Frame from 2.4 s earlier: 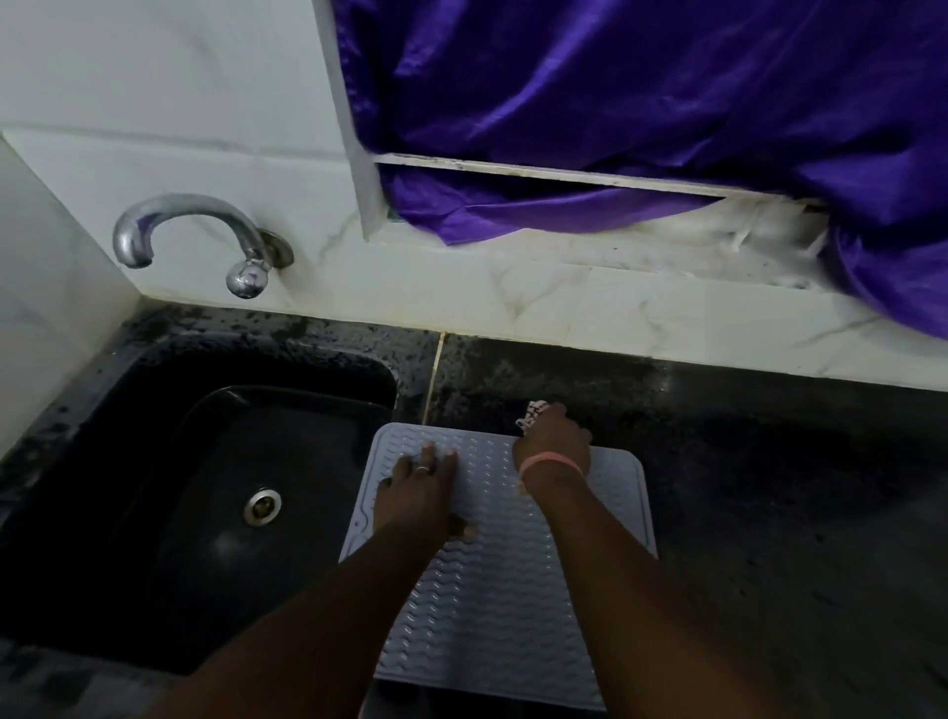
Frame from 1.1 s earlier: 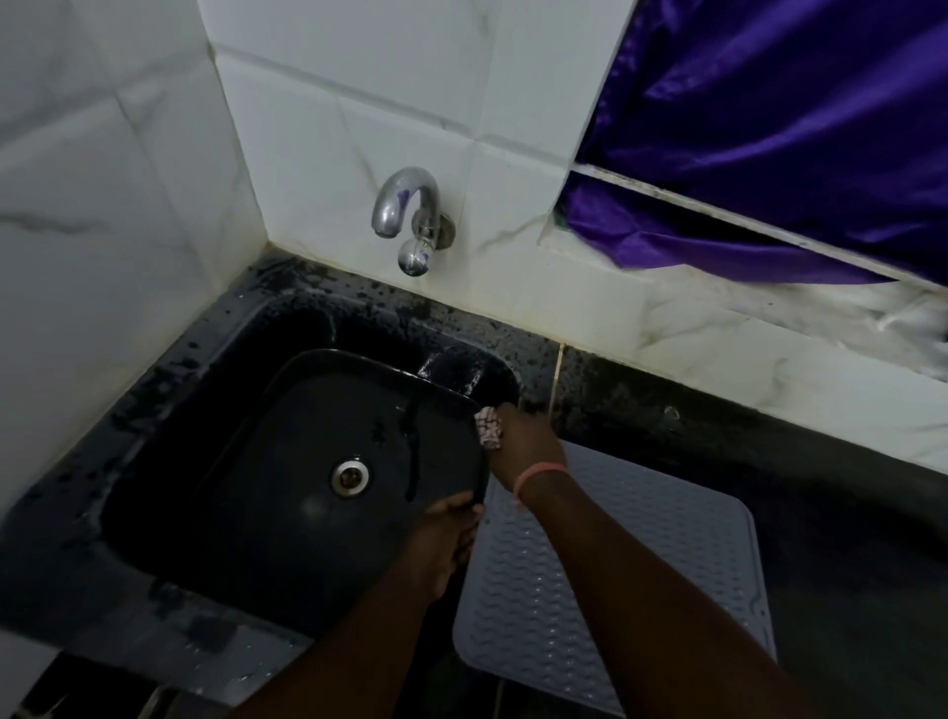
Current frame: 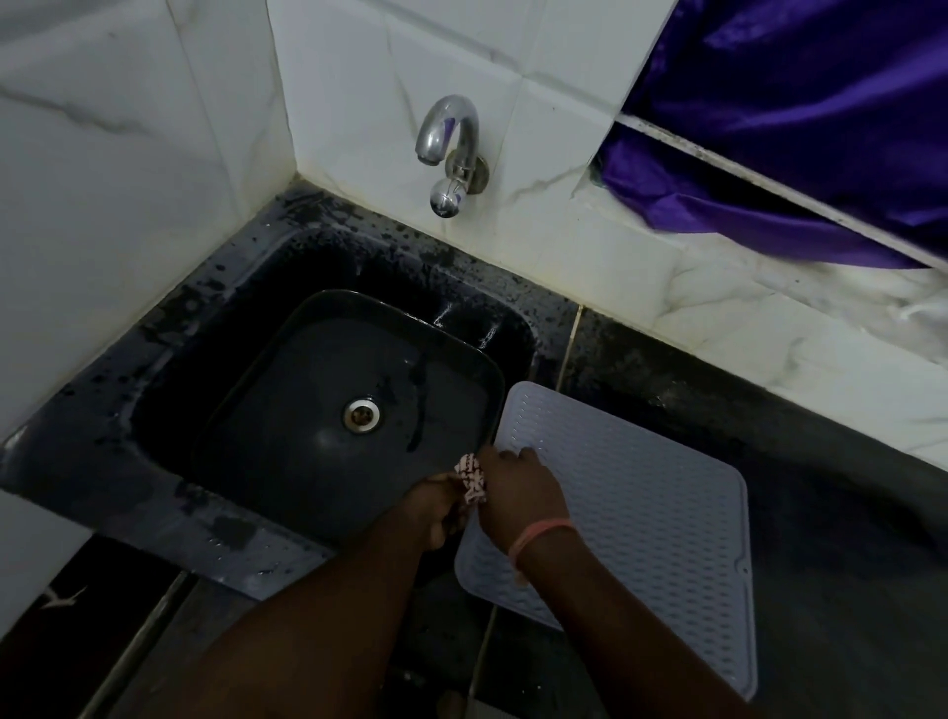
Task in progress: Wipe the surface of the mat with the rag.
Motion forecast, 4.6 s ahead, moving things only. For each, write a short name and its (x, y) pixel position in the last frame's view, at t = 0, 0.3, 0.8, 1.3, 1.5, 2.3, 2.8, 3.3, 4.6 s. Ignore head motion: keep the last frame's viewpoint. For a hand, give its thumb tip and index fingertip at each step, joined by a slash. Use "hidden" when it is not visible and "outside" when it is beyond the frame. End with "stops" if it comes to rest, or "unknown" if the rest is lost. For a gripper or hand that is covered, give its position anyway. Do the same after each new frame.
grey ribbed silicone drying mat: (619, 522) (622, 530) (622, 535) (621, 536) (620, 540) (610, 532) (609, 533) (609, 530) (600, 528)
pink checkered rag: (470, 477) (457, 522) (461, 626) (661, 628) (594, 610) (685, 592) (706, 538) (645, 489) (742, 461)
left hand: (466, 483)/(482, 486) (453, 504)/(466, 513) (474, 510)/(471, 514) (468, 542)/(467, 528) (462, 549)/(463, 534) (481, 520)/(508, 491) (493, 488)/(513, 465) (499, 502)/(519, 426) (519, 471)/(533, 405)
right hand: (489, 489)/(485, 464) (485, 537)/(473, 502) (485, 640)/(471, 599) (657, 644)/(667, 635) (591, 633)/(610, 611) (684, 607)/(699, 601) (685, 538)/(701, 532) (634, 497)/(639, 478) (733, 472)/(739, 461)

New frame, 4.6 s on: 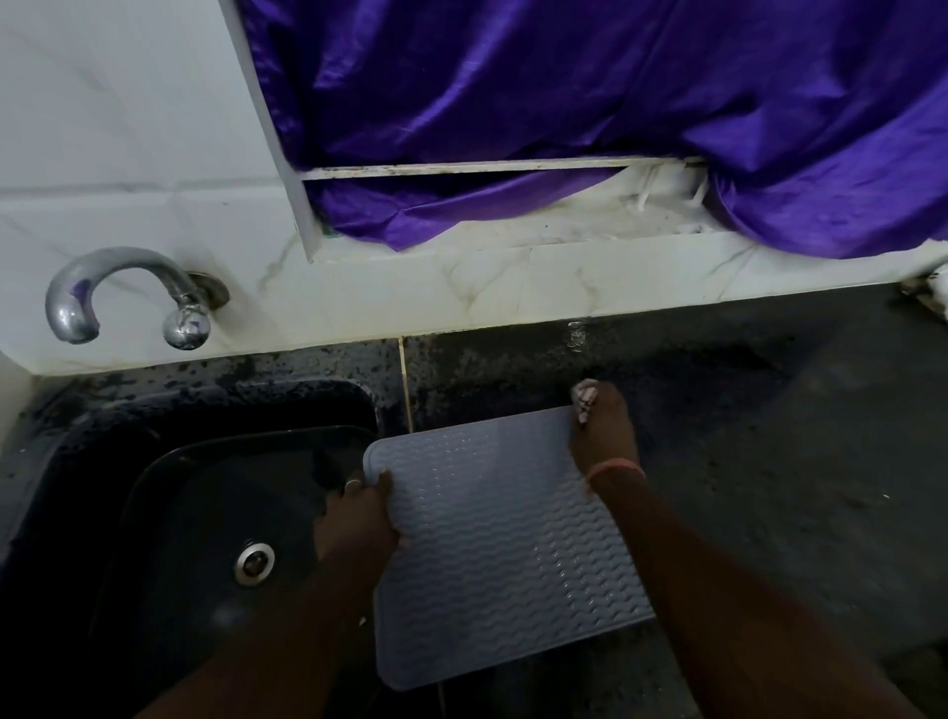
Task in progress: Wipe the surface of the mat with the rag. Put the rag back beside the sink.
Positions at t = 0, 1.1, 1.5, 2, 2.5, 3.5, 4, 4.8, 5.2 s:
grey ribbed silicone drying mat: (504, 537) (511, 529) (506, 528) (507, 525) (503, 524) (505, 527) (515, 492) stops
pink checkered rag: (585, 400) (424, 521) (641, 469) (455, 550) (448, 569) (614, 560) (365, 637) (301, 610) (193, 549)
left hand: (405, 535)/(388, 464) (394, 502)/(395, 504) (379, 537)/(376, 514) (381, 540)/(379, 534) (380, 544)/(376, 536) (382, 569)/(383, 551) (328, 559)/(349, 560) (261, 590)/(279, 554) (127, 630)/(169, 583)
right hand: (583, 415)/(584, 401) (406, 558)/(404, 519) (626, 484)/(643, 459) (430, 622)/(433, 565) (446, 594)/(455, 571) (613, 535)/(627, 539) (354, 616)/(347, 621) (326, 555)/(315, 554) (246, 528)/(205, 485)

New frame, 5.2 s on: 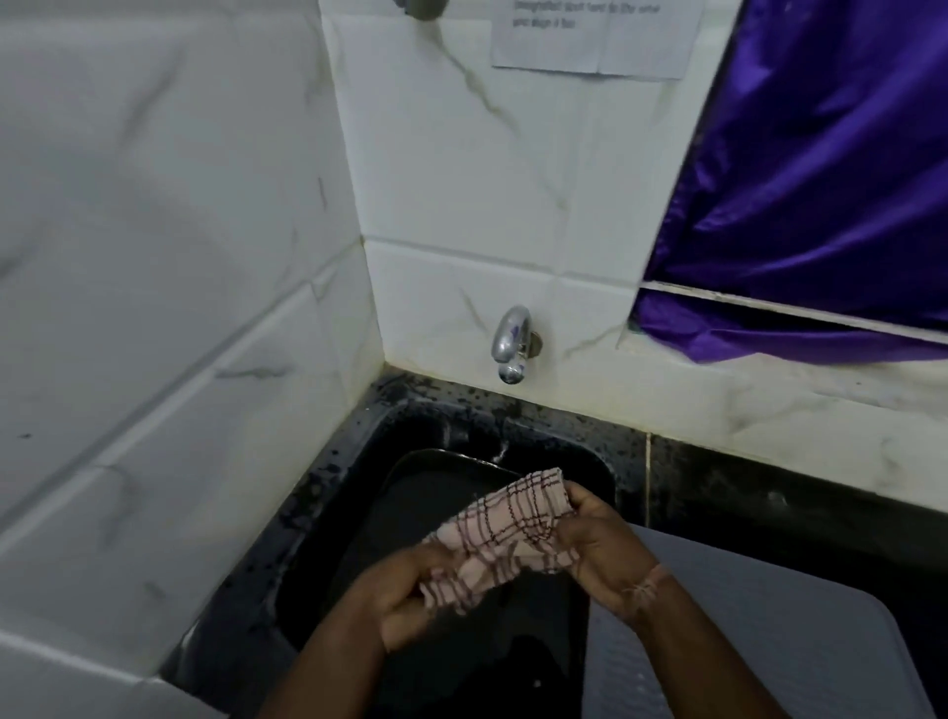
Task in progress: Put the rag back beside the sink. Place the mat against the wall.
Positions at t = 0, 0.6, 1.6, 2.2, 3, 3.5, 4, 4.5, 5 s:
grey ribbed silicone drying mat: (755, 645) (755, 645) (755, 645) (755, 645) (725, 677) (739, 686) (795, 656) (840, 599) (817, 559)
pink checkered rag: (501, 538) (397, 498) (400, 380) (398, 391) stops
left hand: (465, 575)/(485, 556) (364, 467)/(390, 473) (389, 386)/(396, 376) (423, 408)/(433, 407) (605, 600)/(591, 605) (642, 589)/(627, 607) (677, 545)/(671, 552) (738, 503)/(734, 516) (729, 478)/(723, 486)
right hand: (549, 543)/(527, 494) (413, 478)/(446, 452) (398, 385)/(405, 372) (434, 419)/(435, 420) (871, 688)/(878, 688) outside/(931, 718) outside outside outside

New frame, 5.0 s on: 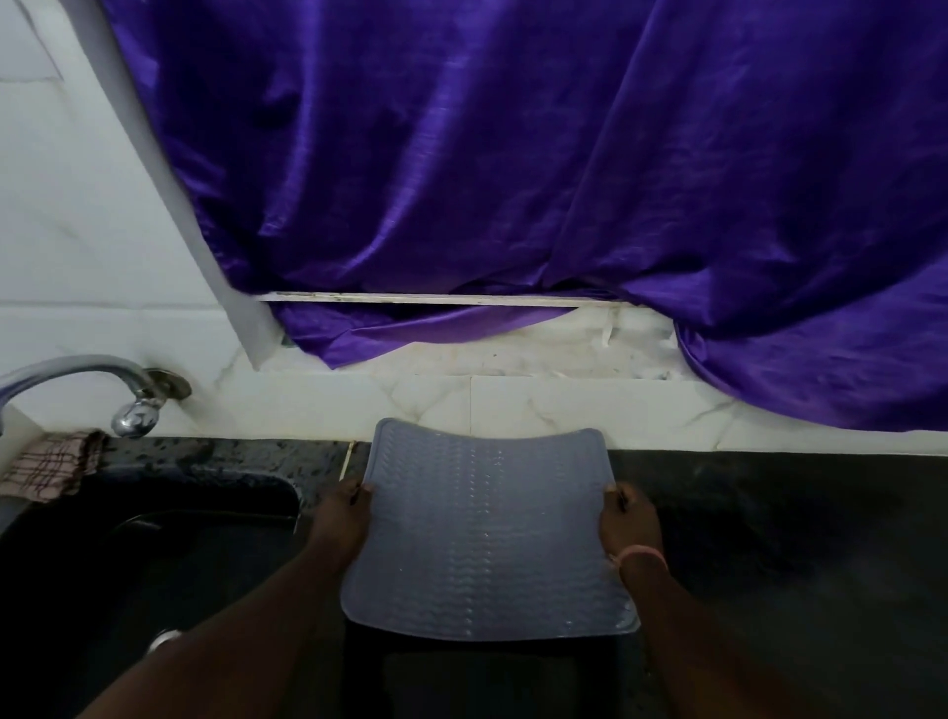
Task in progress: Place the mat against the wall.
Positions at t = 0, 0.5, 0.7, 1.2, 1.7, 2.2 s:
left hand: (371, 483)/(377, 490) (371, 503)/(375, 507) (372, 501)/(374, 511) (368, 525)/(361, 527) (387, 455)/(385, 473) (383, 446)/(378, 456)
right hand: (606, 486)/(597, 501) (604, 502)/(598, 514) (599, 505)/(600, 519) (600, 533)/(616, 552) (582, 453)/(603, 466) (593, 457)/(612, 469)

